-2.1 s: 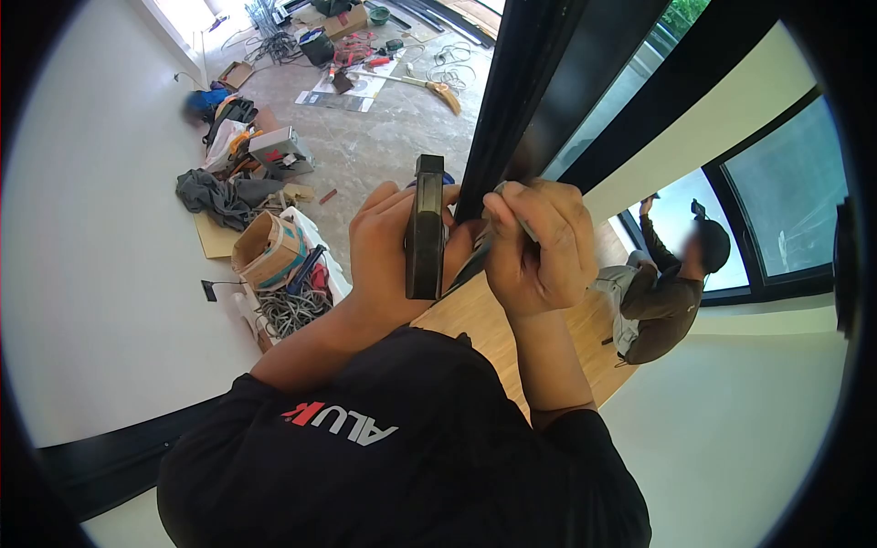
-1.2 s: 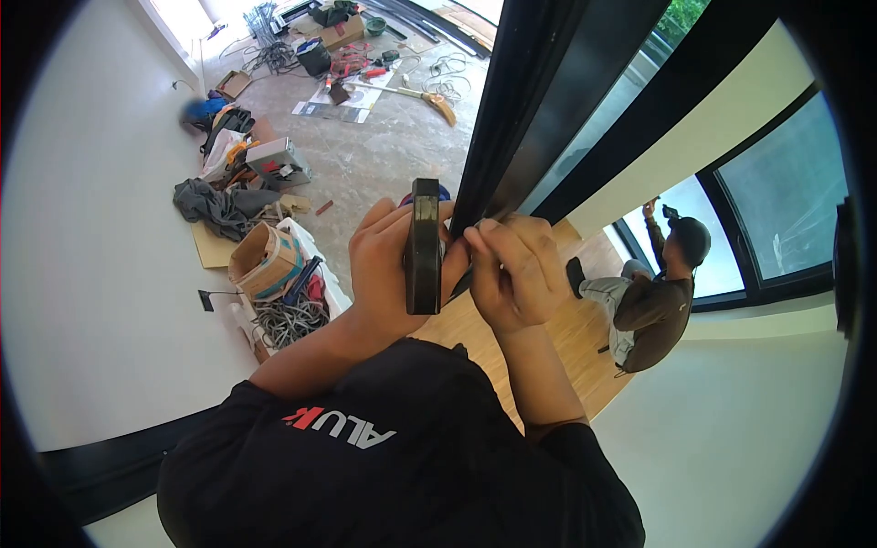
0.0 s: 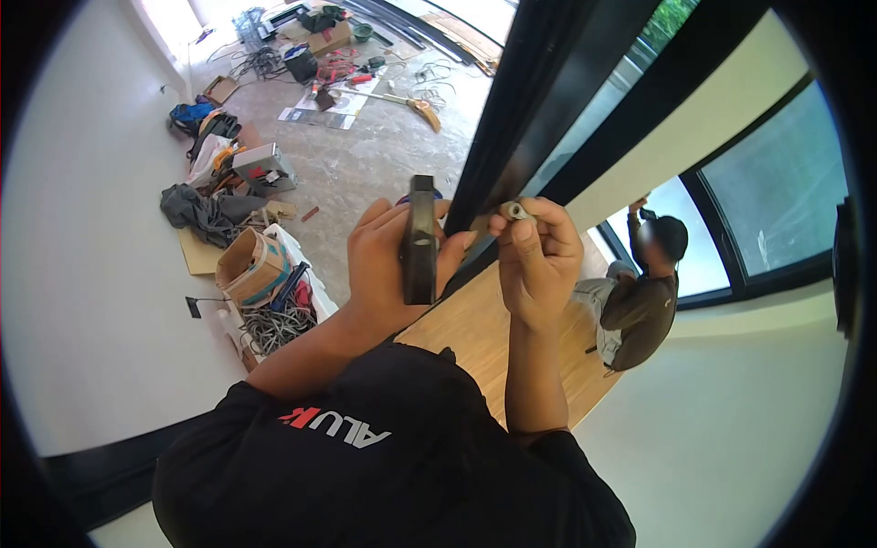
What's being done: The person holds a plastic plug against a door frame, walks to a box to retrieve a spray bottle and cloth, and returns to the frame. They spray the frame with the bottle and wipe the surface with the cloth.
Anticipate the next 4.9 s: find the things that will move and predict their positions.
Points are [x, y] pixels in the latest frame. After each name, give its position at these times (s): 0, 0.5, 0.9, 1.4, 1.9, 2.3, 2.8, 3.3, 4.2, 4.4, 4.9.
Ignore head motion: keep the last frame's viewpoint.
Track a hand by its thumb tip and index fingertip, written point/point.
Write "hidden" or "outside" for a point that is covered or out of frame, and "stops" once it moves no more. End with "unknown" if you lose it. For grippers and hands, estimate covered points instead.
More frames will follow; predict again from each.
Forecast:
small grey plastic wall plug: [514, 211] [545, 171] [540, 158] [529, 154] [506, 163] [538, 160] [535, 156] [535, 161] [545, 141] [537, 154] [465, 276]
spray bottle with black trigger head: [421, 247] [426, 242] [432, 240] [428, 238] [436, 240] [435, 240] [438, 241] [438, 241] [439, 241] [442, 241] [397, 283]
blue cloth: [404, 201] [444, 194] [417, 191] [448, 187] [455, 188] [454, 188] [454, 186] [457, 186] [457, 189] [458, 189] [435, 241]
left hand: [467, 238]/[452, 213] [468, 239]/[455, 212] [469, 236]/[458, 206] [469, 233]/[458, 205] [471, 237]/[465, 207] [473, 236]/[466, 209] [470, 237]/[463, 207] [473, 237]/[466, 207] [473, 240]/[469, 207] [474, 236]/[470, 203] [448, 274]/[445, 254]
right hand: [520, 225]/[522, 207] [519, 197]/[565, 167] [514, 172]/[544, 158] [514, 170]/[542, 151] [496, 182]/[523, 164] [525, 174]/[547, 157] [515, 174]/[546, 158] [519, 169]/[551, 152] [532, 163]/[567, 144] [529, 165]/[560, 146] [465, 284]/[481, 272]

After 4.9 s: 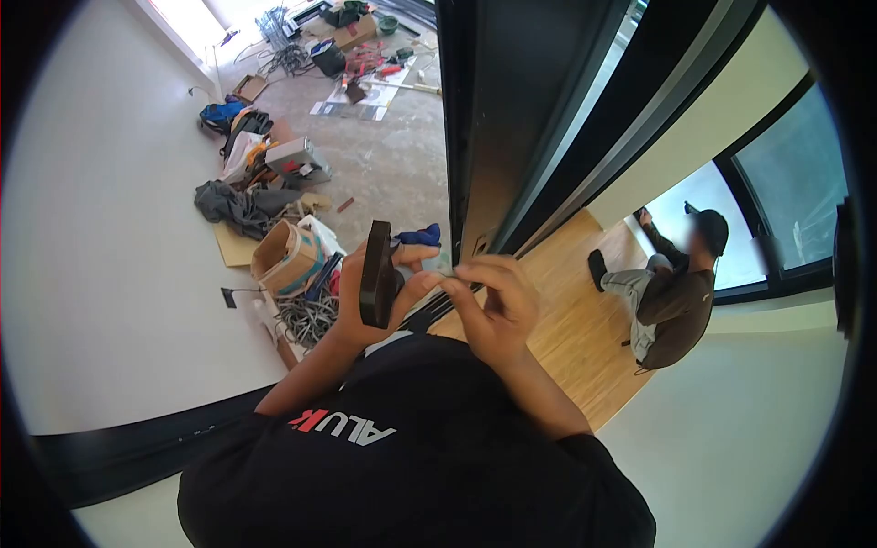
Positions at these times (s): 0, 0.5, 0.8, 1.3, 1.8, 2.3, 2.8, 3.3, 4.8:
small grey plastic wall plug: [445, 274] [402, 335] [433, 385] [417, 385] hidden hidden hidden hidden [522, 369]
spray bottle with black trigger head: [380, 279] [385, 335] [394, 382] [374, 378] [447, 394] [442, 350] [381, 377] [386, 373] [453, 454]
blue cloth: [419, 237] [420, 296] [452, 343] [447, 357] hidden hidden hidden [426, 356] [519, 444]
left hand: [432, 271]/[430, 250] [409, 334]/[406, 331] [445, 404]/[445, 386] [423, 401]/[420, 386] [474, 381]/[461, 370] [475, 350]/[455, 337] [417, 362]/[419, 349] [401, 357]/[387, 323] [504, 440]/[482, 430]
right hand: [447, 281]/[461, 269] [441, 317]/[444, 286] [452, 359]/[428, 328] [443, 373]/[447, 340] [385, 474]/[446, 344] [386, 448]/[434, 303] [390, 397]/[392, 359] [457, 335]/[454, 321] [503, 368]/[502, 345]

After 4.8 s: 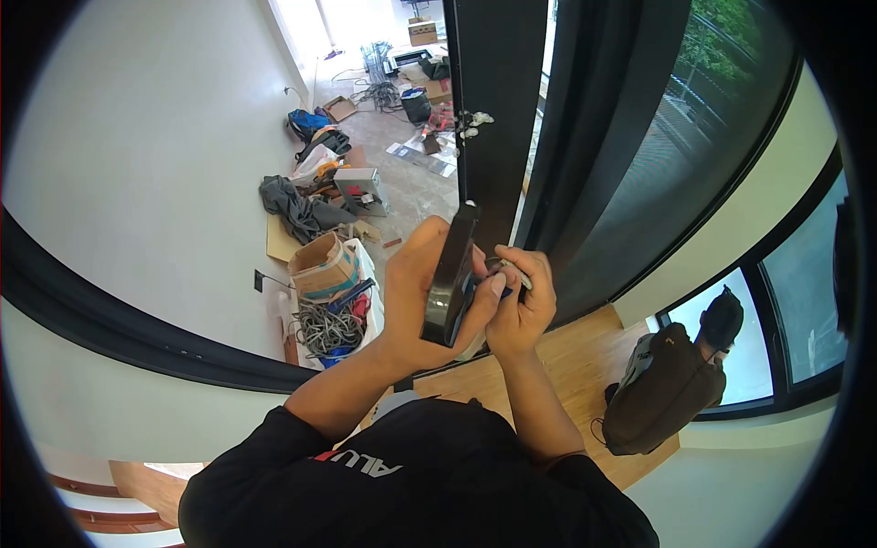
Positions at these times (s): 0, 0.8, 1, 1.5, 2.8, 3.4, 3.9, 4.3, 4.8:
small grey plastic wall plug: [515, 273] [460, 133] [485, 122] [480, 109] [486, 116] [488, 110] [487, 93] [495, 97] [494, 88]
spray bottle with black trigger head: [449, 285] [352, 291] [354, 285] [367, 270] [377, 253] [377, 248] stops
blue cloth: [504, 292] [388, 294] [389, 287] [400, 275] [408, 255] stops
left hand: [493, 283]/[478, 261] [370, 284]/[361, 264] [370, 278]/[361, 257] [385, 265]/[378, 252] [392, 248]/[385, 236] [391, 245]/[384, 233] [390, 246]/[383, 234] [389, 245]/[382, 233] [387, 239]/[380, 228]
right hand: [501, 265]/[503, 249] [454, 137]/[467, 124] [479, 132]/[489, 120] [463, 120]/[478, 109] [476, 121]/[487, 111] [475, 121]/[485, 109] [477, 105]/[488, 96] [485, 100]/[496, 89] [482, 95]/[492, 85]

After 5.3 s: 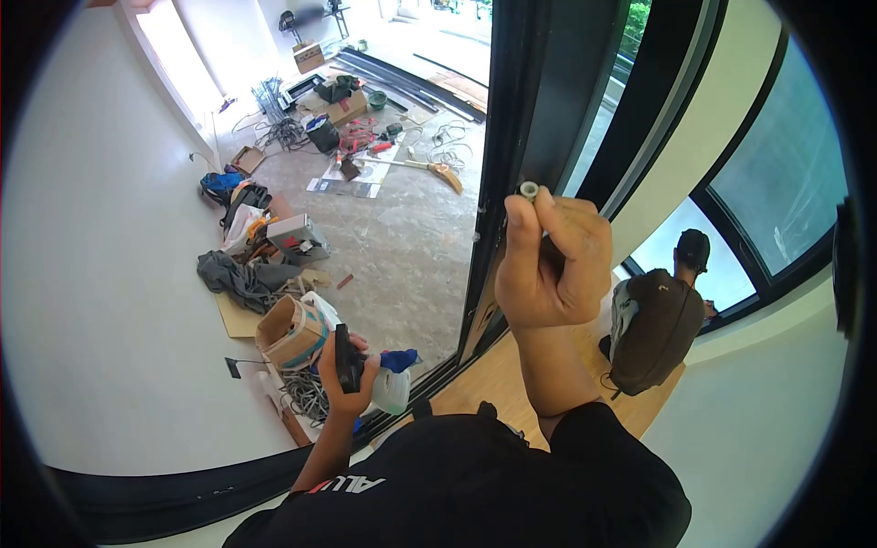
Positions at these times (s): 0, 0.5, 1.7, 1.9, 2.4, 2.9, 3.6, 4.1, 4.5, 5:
small grey plastic wall plug: [529, 190] [516, 226] [576, 228] [578, 230] [536, 221] [533, 198] [501, 235] [506, 234] [517, 232] [484, 276]
spray bottle with black trigger head: [364, 371] [359, 369] [352, 387] [356, 385] [357, 385] [355, 385] [369, 385] [373, 394] [370, 402] [413, 383]
blue cloth: [399, 360] [389, 357] [380, 369] [386, 367] [384, 367] [384, 368] [400, 368] [401, 373] [398, 382] [448, 372]
left hand: [373, 353]/[356, 335] [366, 355]/[351, 345] [356, 369]/[338, 357] [361, 367]/[343, 356] [360, 366]/[344, 357] [361, 367]/[342, 351] [376, 368]/[362, 357] [375, 376]/[360, 366] [371, 386]/[357, 378] [427, 366]/[414, 352]
right hand: [498, 201]/[529, 202] [484, 233]/[518, 228] [596, 230]/[574, 205] [594, 235]/[575, 207] [532, 234]/[545, 219] [531, 205]/[541, 188] [506, 254]/[505, 244] [525, 243]/[517, 233] [516, 238]/[526, 223] [492, 285]/[490, 278]

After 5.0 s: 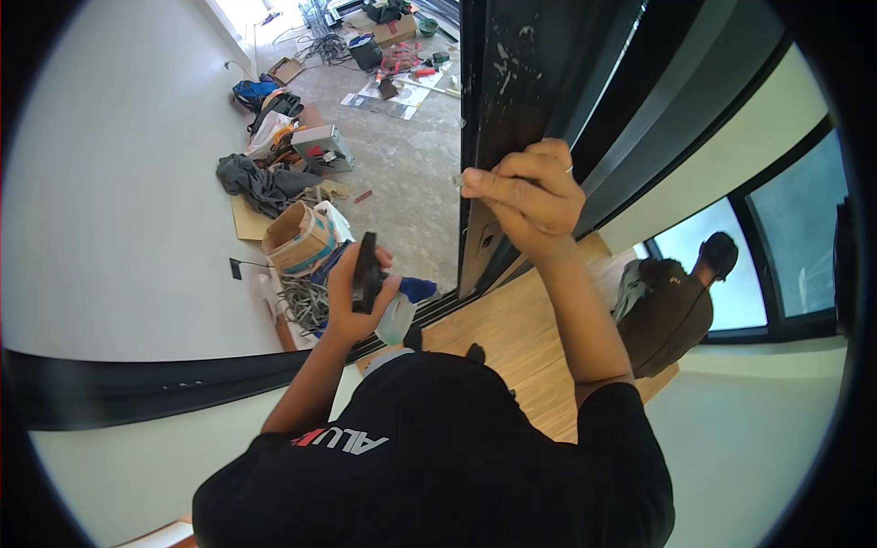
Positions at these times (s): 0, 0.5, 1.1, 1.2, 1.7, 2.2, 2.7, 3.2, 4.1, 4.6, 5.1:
small grey plastic wall plug: [460, 179] [383, 220] [359, 239] [308, 93] outside outside hidden [246, 136] hidden hidden [142, 74]
spray bottle with black trigger head: [377, 293] [395, 275] [377, 294] [380, 291] [387, 305] [386, 301] [379, 305] [380, 311] [309, 382] [75, 481] [197, 537]
blue cloth: [417, 289] [440, 276] [421, 291] [422, 287] [429, 295] [430, 298] [426, 307] [422, 306] [398, 403] hidden outside
left hand: [396, 278]/[385, 260] [415, 262]/[409, 224] [397, 279]/[384, 239] [400, 278]/[386, 240] [406, 285]/[384, 246] [405, 281]/[387, 248] [402, 287]/[380, 246] [399, 289]/[379, 254] [353, 338]/[312, 328] unknown
right hand: [471, 194]/[464, 180] [436, 211]/[393, 209] [410, 225]/[368, 228] [361, 115]/[318, 112] outside outside unknown

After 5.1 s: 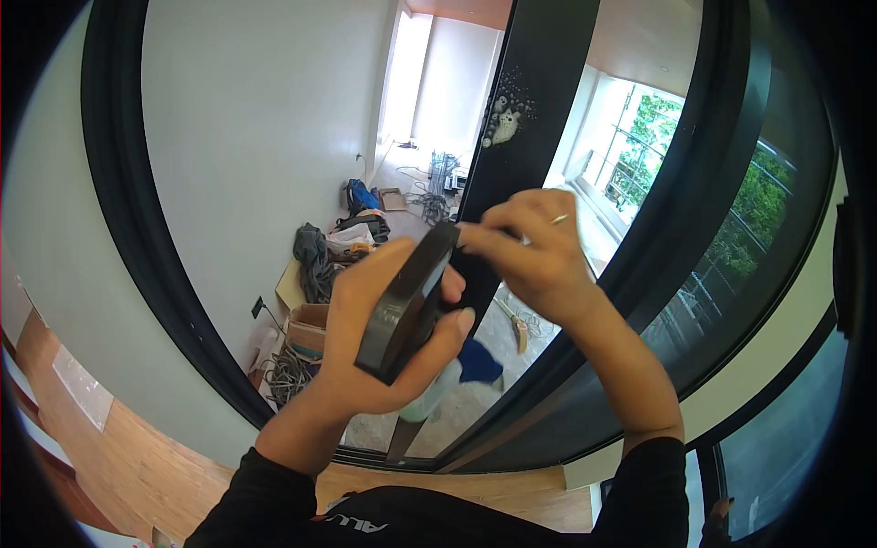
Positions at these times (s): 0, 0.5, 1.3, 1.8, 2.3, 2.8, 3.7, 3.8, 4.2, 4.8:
small grey plastic wall plug: [459, 229] [441, 196] [448, 198] [450, 177] [452, 155] [429, 217] [436, 237] [443, 227] [396, 385] hidden
spray bottle with black trigger head: [415, 329] [359, 388] [346, 402] [348, 407] [341, 407] [343, 406] [332, 413] [330, 411] [369, 422] [356, 415]
blue cloth: [478, 363] [399, 412] [385, 418] [386, 423] [380, 421] [381, 422] [368, 428] [369, 424] [403, 436] [425, 419]
left hand: [461, 314]/[453, 291] [381, 382]/[379, 363] [368, 396]/[364, 375] [370, 402]/[365, 381] [364, 400]/[359, 381] [364, 404]/[359, 385] [353, 413]/[348, 395] [355, 412]/[350, 395] [393, 425]/[395, 401] [357, 403]/[357, 376]
right hand: [493, 245]/[474, 232] [470, 193]/[463, 195] [475, 184]/[466, 189] [500, 96]/[491, 99] [477, 151]/[469, 149] [465, 214]/[448, 218] [454, 253]/[441, 243] [456, 230]/[451, 220] [398, 389]/[394, 385] [418, 425]/[419, 421]

